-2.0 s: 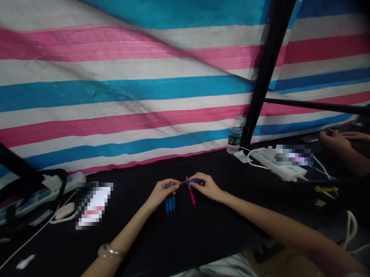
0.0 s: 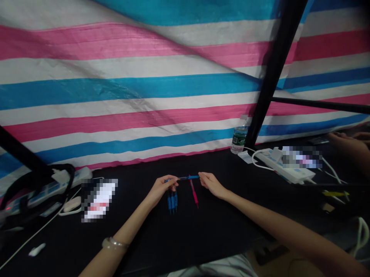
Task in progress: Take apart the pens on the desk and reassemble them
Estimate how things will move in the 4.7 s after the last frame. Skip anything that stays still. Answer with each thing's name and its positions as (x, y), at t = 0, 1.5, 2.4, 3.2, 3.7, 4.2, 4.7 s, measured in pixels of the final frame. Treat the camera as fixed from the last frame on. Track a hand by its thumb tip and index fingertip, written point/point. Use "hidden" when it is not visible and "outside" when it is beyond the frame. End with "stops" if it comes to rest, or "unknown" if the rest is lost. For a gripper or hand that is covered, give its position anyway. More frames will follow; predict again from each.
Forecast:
blue click pen: (183, 178) (181, 179) (181, 178) (174, 183) (173, 183) (178, 184) (178, 186)
left hand: (177, 179)/(178, 180) (177, 180)/(178, 178) (177, 179)/(178, 179) (172, 173)/(172, 175) (171, 172)/(174, 174) (175, 172)/(166, 165) (174, 173)/(171, 168)
right hand: (199, 172)/(205, 182) (196, 175)/(201, 186) (196, 177)/(201, 184) (196, 177)/(197, 188) stops

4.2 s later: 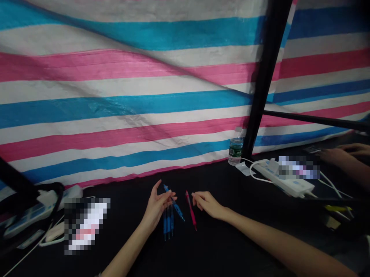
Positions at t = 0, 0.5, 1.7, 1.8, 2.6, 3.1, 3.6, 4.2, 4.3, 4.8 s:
blue click pen: (175, 203) (175, 205) (175, 203) (176, 203) (178, 206) (180, 204) (187, 203) (187, 213) stops
left hand: (171, 190)/(163, 181) (171, 191)/(168, 185) (169, 190)/(165, 186) (169, 190)/(165, 185) (169, 192)/(167, 189) (172, 193)/(169, 191) (180, 209)/(188, 201) (184, 217)/(192, 215) (184, 218)/(191, 216) (186, 219)/(193, 214)
right hand: (192, 193)/(194, 206) (193, 193)/(195, 205) (192, 196)/(194, 207) (192, 197)/(194, 207) (193, 201)/(200, 211) (189, 215)/(195, 220) (190, 211)/(198, 217) (187, 228)/(194, 225) (187, 240)/(194, 227) (192, 206)/(189, 199)

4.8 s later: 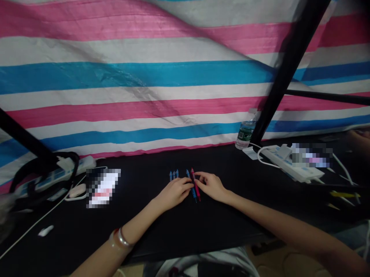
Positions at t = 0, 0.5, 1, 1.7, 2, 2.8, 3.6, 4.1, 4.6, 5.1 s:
blue click pen: (177, 174) (177, 174) (177, 174) (178, 186) (179, 185) (180, 184) (179, 170) (183, 176) (187, 180) (189, 179)
left hand: (190, 190)/(196, 187) (189, 190)/(197, 186) (189, 189)/(197, 184) (180, 179)/(176, 180) (183, 181)/(178, 184) (183, 180)/(178, 184) (180, 172)/(179, 174) (184, 179)/(185, 176) (189, 184)/(189, 180) (188, 181)/(184, 183)
right hand: (196, 180)/(194, 175) (196, 181)/(194, 175) (197, 181)/(194, 174) (197, 180)/(194, 174) (196, 182)/(194, 175) (196, 181)/(194, 174) (196, 180)/(194, 175) (201, 171)/(196, 168) (200, 170)/(204, 179) (202, 170)/(208, 182)

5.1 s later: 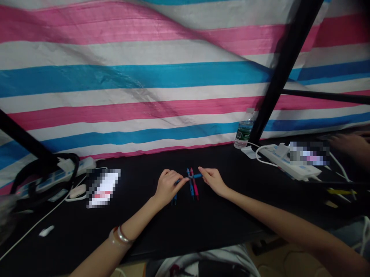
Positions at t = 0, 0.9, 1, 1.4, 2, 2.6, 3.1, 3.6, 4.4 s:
blue click pen: (188, 178) (185, 176) (186, 176) (187, 177) (186, 178) (186, 176) (181, 169) (170, 166) (174, 167)
blue click pen: (175, 195) (175, 195) (175, 195) (175, 195) (175, 195) (175, 195) (175, 195) (175, 195) (176, 187)
blue click pen: (172, 197) (172, 197) (172, 197) (172, 197) (172, 197) (172, 197) (172, 197) (172, 197) (171, 188)
left hand: (187, 180)/(183, 182) (181, 175)/(178, 185) (181, 175)/(179, 184) (183, 175)/(179, 186) (183, 175)/(178, 187) (183, 177)/(178, 186) (182, 175)/(182, 178) (172, 164)/(178, 168) (174, 167)/(179, 170)
right hand: (200, 169)/(207, 181) (196, 177)/(196, 173) (196, 177)/(195, 173) (196, 179)/(194, 177) (198, 179)/(194, 179) (200, 174)/(193, 172) (200, 170)/(195, 164) (201, 166)/(200, 163) (205, 162)/(203, 162)

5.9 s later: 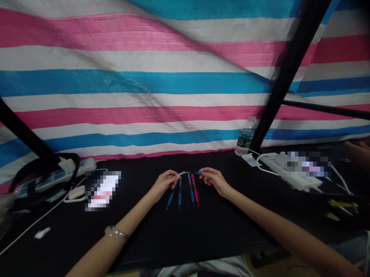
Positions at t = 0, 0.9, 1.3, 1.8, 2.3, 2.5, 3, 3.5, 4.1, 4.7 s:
blue click pen: (183, 174) (184, 173) (184, 173) (186, 178) stops
left hand: (181, 176)/(178, 177) (179, 174)/(178, 179) (178, 174)/(179, 178) (183, 180)/(182, 180) (184, 180)/(183, 179) (184, 181)/(184, 180) (186, 184)/(187, 182) stops
right hand: (203, 173)/(200, 171) (202, 174)/(199, 172) (202, 174)/(199, 172) (200, 177)/(198, 175) (198, 179)/(198, 176) (198, 179)/(198, 176) (198, 176)/(199, 182) (203, 172)/(203, 177) (202, 170)/(207, 184) (201, 173)/(204, 182)

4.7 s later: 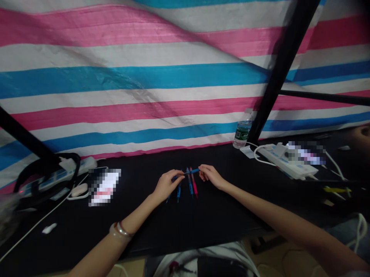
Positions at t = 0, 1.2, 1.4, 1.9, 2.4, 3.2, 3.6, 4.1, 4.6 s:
blue click pen: (184, 174) (180, 170) (169, 175) (172, 178) (171, 180) (170, 181) (172, 183) (175, 182) (178, 178)
left hand: (184, 177)/(185, 175) (177, 168)/(177, 168) (170, 161)/(171, 170) (174, 163)/(179, 167) (176, 166)/(174, 158) (174, 165)/(170, 159) stops
right hand: (198, 167)/(201, 175) (198, 166)/(201, 181) (197, 166)/(201, 180) (197, 166)/(200, 180) (197, 166)/(200, 179) (196, 167)/(200, 180) (196, 169)/(200, 182) (190, 184)/(198, 192) (189, 196)/(195, 198)

